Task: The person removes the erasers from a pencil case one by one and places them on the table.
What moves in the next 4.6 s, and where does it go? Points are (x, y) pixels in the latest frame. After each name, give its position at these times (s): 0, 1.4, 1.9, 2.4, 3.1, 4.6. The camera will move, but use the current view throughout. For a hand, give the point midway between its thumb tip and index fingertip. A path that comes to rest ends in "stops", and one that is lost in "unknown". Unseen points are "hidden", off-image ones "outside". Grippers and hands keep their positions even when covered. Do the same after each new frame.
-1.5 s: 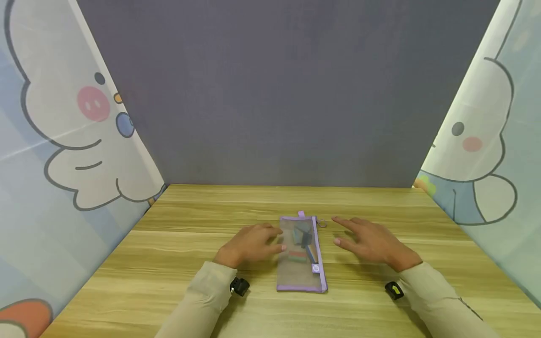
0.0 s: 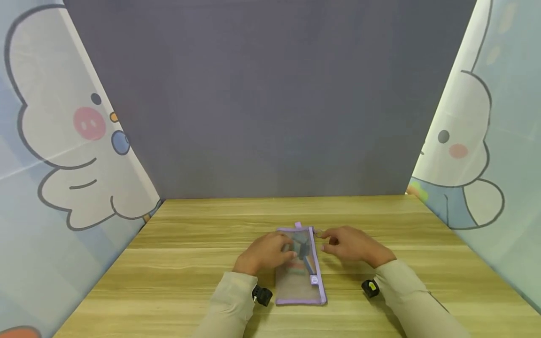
left hand: (295, 255) (297, 256) (299, 253) (302, 246) (305, 247) (309, 244)
right hand: (323, 247) (320, 237) (318, 232) (319, 240) stops

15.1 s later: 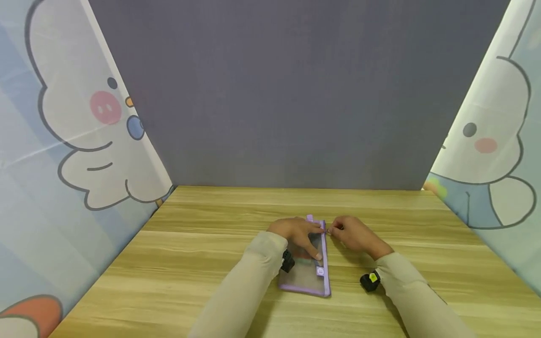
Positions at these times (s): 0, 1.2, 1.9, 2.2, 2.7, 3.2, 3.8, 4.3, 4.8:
right hand: (333, 235) (332, 244) (337, 252) (335, 248) (336, 249) (337, 253) (340, 258) stops

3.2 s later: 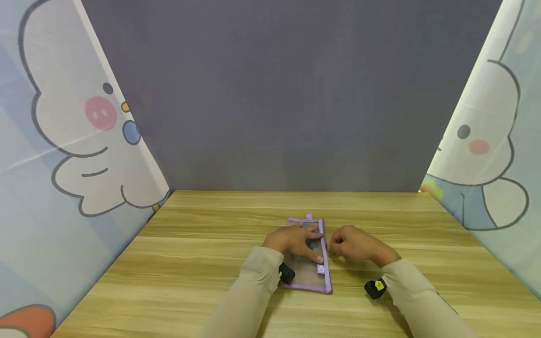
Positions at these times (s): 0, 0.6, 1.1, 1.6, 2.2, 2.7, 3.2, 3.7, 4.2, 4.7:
right hand: (335, 256) (338, 261) (340, 264) (338, 264) (336, 260) (336, 260) (335, 263) (336, 269) (336, 274) (336, 275)

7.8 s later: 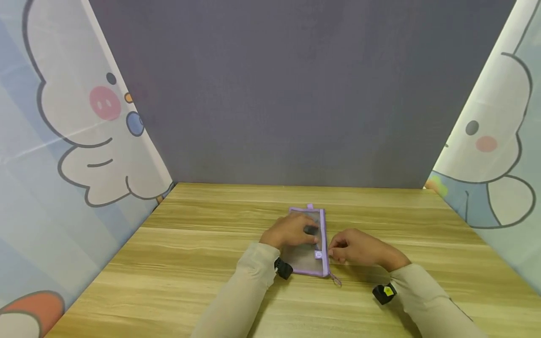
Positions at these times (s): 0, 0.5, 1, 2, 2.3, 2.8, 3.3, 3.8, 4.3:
right hand: (334, 261) (334, 255) (332, 252) (327, 245) (326, 243) (323, 246) stops

